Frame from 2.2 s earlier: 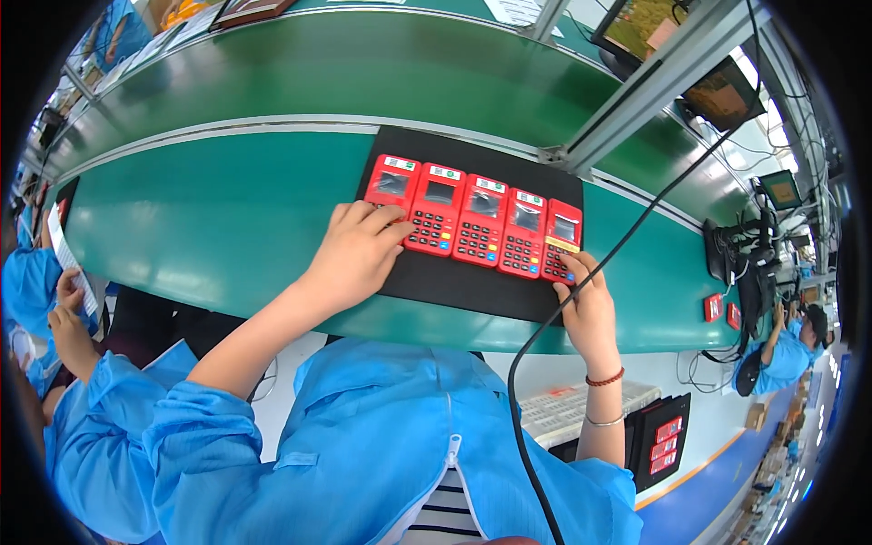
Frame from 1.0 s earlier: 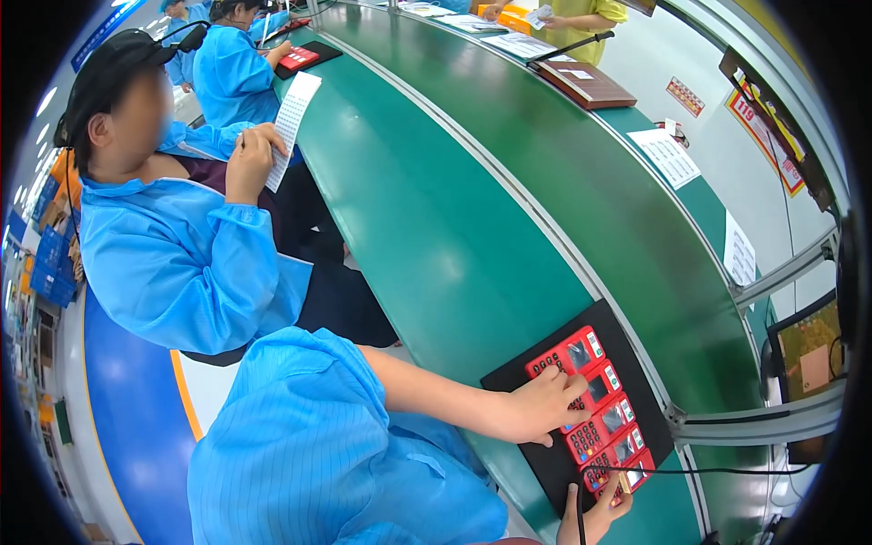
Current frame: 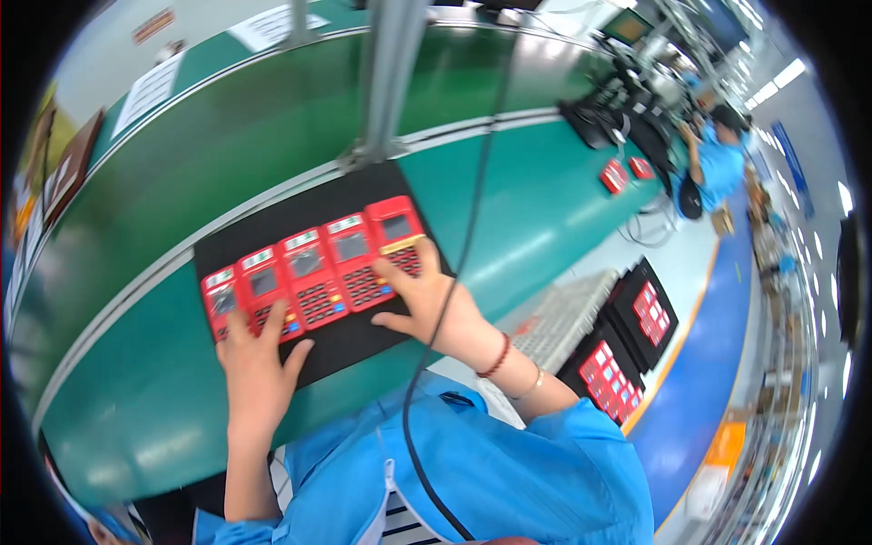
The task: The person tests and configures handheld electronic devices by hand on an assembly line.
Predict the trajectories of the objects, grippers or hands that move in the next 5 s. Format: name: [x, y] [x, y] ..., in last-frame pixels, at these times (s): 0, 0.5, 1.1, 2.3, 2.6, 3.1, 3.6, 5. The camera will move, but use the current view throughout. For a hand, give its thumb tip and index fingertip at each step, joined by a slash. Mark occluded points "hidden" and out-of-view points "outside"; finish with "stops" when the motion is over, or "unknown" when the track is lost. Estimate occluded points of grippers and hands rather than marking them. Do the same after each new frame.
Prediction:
left hand: [300, 347]/[275, 304] [291, 343]/[270, 301] [295, 345]/[273, 303] [312, 345]/[290, 304] [301, 349]/[276, 305] [310, 338]/[289, 300] [312, 328]/[291, 293] [303, 339]/[278, 302]
right hand: [380, 320]/[379, 262] [376, 320]/[375, 262] [379, 320]/[378, 262] [398, 314]/[397, 260] [365, 318]/[360, 277] [376, 302]/[365, 264] [383, 292]/[372, 254] [362, 309]/[356, 270]

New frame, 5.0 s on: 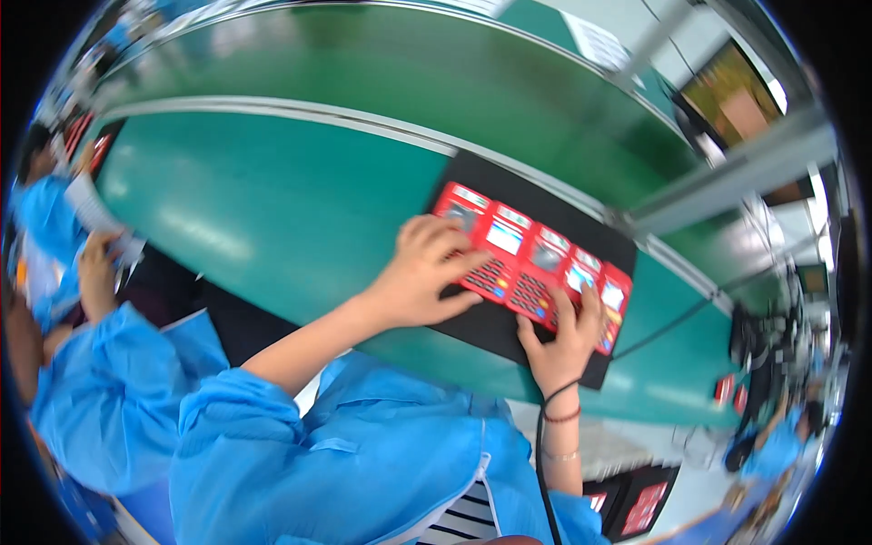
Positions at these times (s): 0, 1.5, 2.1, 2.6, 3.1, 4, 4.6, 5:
left hand: [472, 298]/[489, 256] [461, 287]/[471, 252] [457, 276]/[466, 257] [461, 277]/[466, 259] [461, 278]/[465, 260] [441, 261]/[446, 255] [436, 257]/[439, 250] [437, 256]/[438, 249]
right hand: [525, 319]/[553, 291] [591, 349]/[606, 329] [570, 335]/[577, 318] [535, 320]/[549, 300] [493, 307]/[507, 282] [603, 353]/[606, 344] [580, 350]/[600, 332] [580, 349]/[599, 332]

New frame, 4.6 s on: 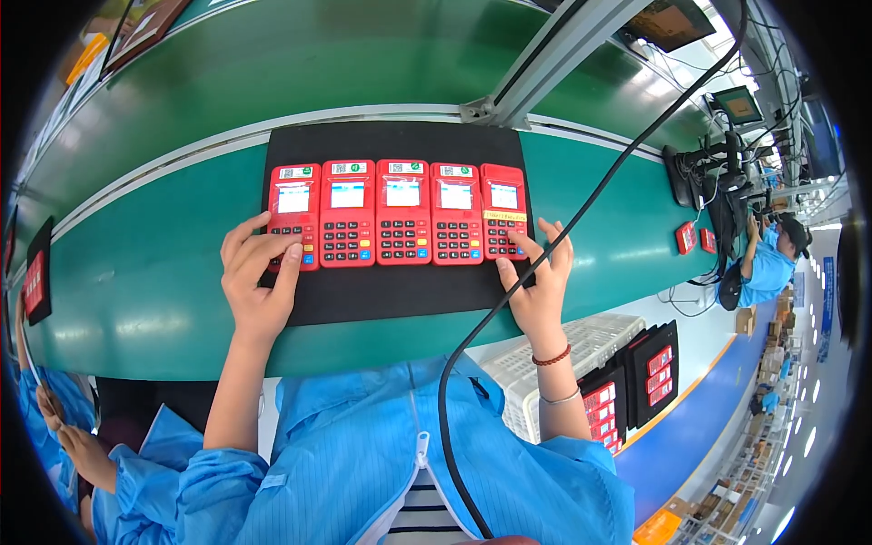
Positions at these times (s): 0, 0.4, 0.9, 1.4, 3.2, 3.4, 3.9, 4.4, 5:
left hand: [296, 249]/[295, 241] [296, 248]/[293, 240] [295, 246]/[295, 239] [287, 245]/[289, 238] [314, 231]/[273, 186] [317, 236]/[276, 187] [307, 263]/[278, 188] [308, 244]/[282, 187] [306, 255]/[283, 190]
right hand: [500, 263]/[513, 236] [500, 262]/[512, 236] [502, 262]/[513, 239] [501, 270]/[512, 252] [399, 266]/[398, 234] [379, 270]/[377, 237] [374, 289]/[365, 262] [370, 278]/[363, 232] [377, 282]/[362, 255]

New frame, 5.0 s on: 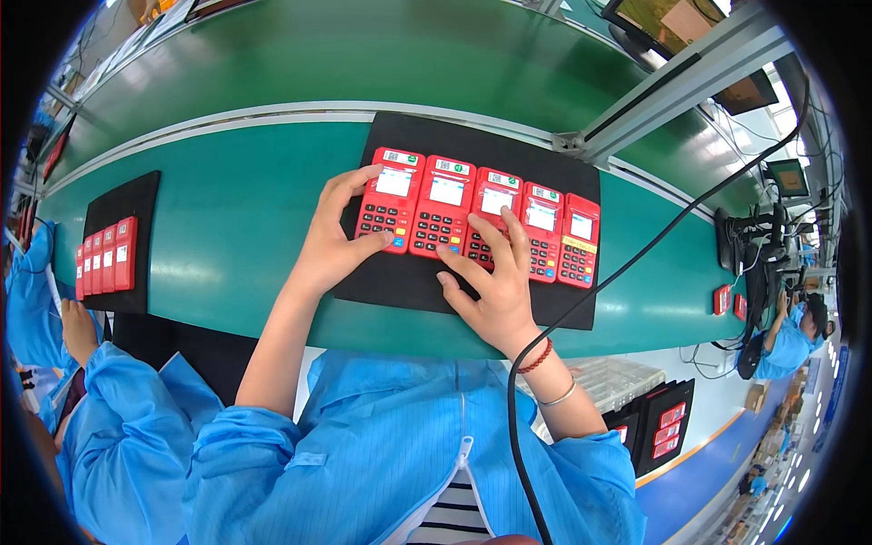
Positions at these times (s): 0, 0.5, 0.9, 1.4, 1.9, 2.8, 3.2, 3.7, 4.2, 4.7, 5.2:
black tray loaded with five red terminals: [481, 221] [481, 221] [481, 221] [481, 221] [481, 221] [497, 248] [604, 381] [607, 459] stops
left hand: [389, 237]/[381, 170] [407, 249]/[413, 221] [474, 309]/[493, 278] [485, 311]/[501, 261] [488, 314]/[500, 272] [350, 190]/[356, 179] [569, 309]/[570, 260] [613, 418]/[615, 399] [601, 423]/[603, 404] [583, 424]/[587, 393] [564, 403]/[574, 390]
right hand: [450, 279]/[444, 250] [541, 293]/[551, 270] [533, 293]/[538, 275] [518, 293]/[540, 256] [533, 291]/[542, 277] [598, 292]/[590, 275] [612, 455]/[617, 442] [575, 518]/[574, 516] [581, 519]/[589, 522] [574, 517]/[577, 521] [578, 517]/[578, 528]

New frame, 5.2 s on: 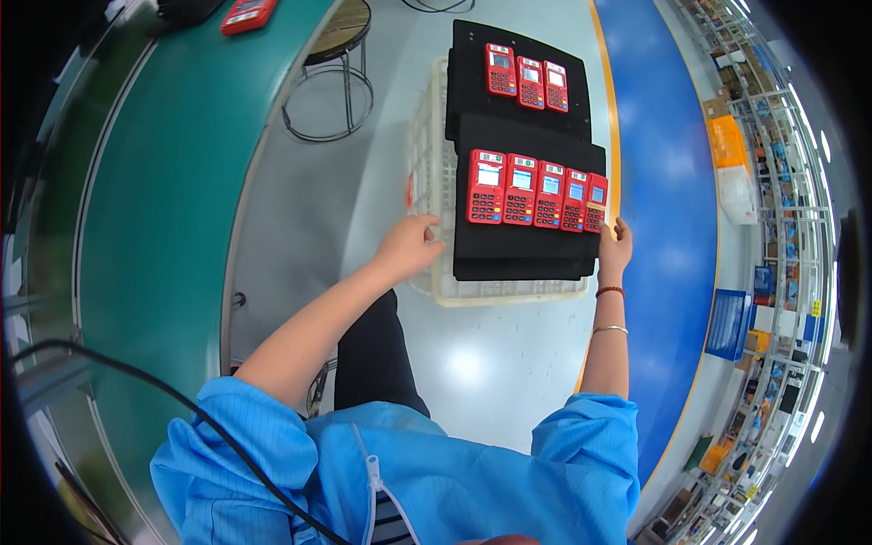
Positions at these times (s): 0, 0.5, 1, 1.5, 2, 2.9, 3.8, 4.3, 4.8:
left hand: [441, 248]/[435, 222] [395, 397]/[402, 376] [206, 479]/[203, 474] [193, 471]/[187, 463] [182, 488]/[173, 484] [157, 463]/[153, 463] [159, 464]/[154, 458] [147, 444]/[124, 440] [147, 459]/[125, 450]
right hand: [599, 222]/[615, 219] [504, 284]/[503, 274] [296, 438]/[285, 429] outside [201, 517]/[195, 519] [168, 507]/[164, 500] [145, 493]/[168, 520] [116, 478]/[138, 482] [123, 483]/[140, 484]

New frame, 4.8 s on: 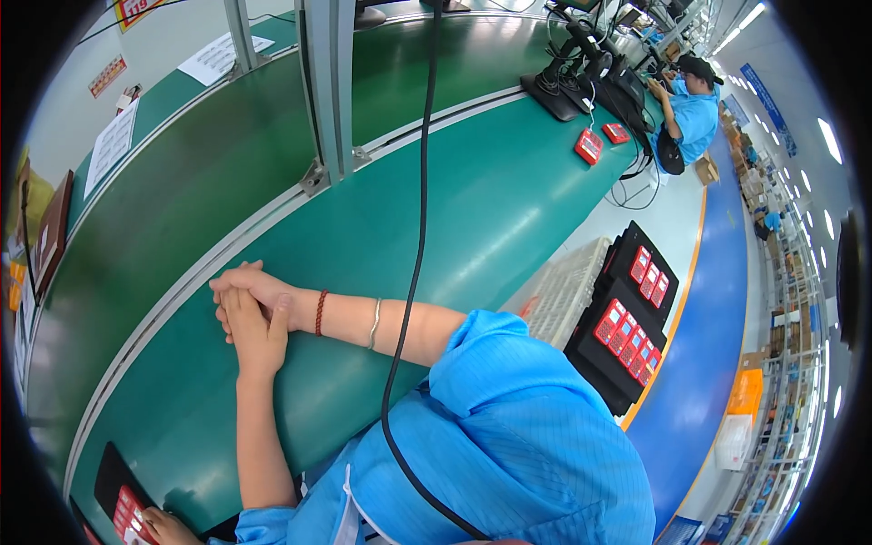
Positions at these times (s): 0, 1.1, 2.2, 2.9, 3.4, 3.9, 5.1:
black foam tray: [125, 501] [125, 501] [149, 417] [290, 312] stops
red payment terminal: hidden outside outside [205, 370] [220, 358] [213, 372] [204, 383]
red payment terminal: hidden [128, 539] [128, 539] [128, 539] [249, 337] [208, 405] [208, 405]
red payment terminal: hidden [291, 312] [291, 312] [291, 312] [291, 312] [305, 293] [279, 319]
left hand: [282, 295]/[251, 266] [323, 258]/[283, 251] [170, 472]/[158, 474] [234, 380]/[223, 363] [227, 384]/[215, 364] [220, 355]/[202, 332] [259, 390]/[219, 366]
right hand: [211, 280]/[221, 302] [241, 247]/[238, 274] [202, 388]/[206, 384] [426, 267]/[424, 246] [275, 347]/[261, 310] [324, 327]/[313, 281] [393, 256]/[383, 232]

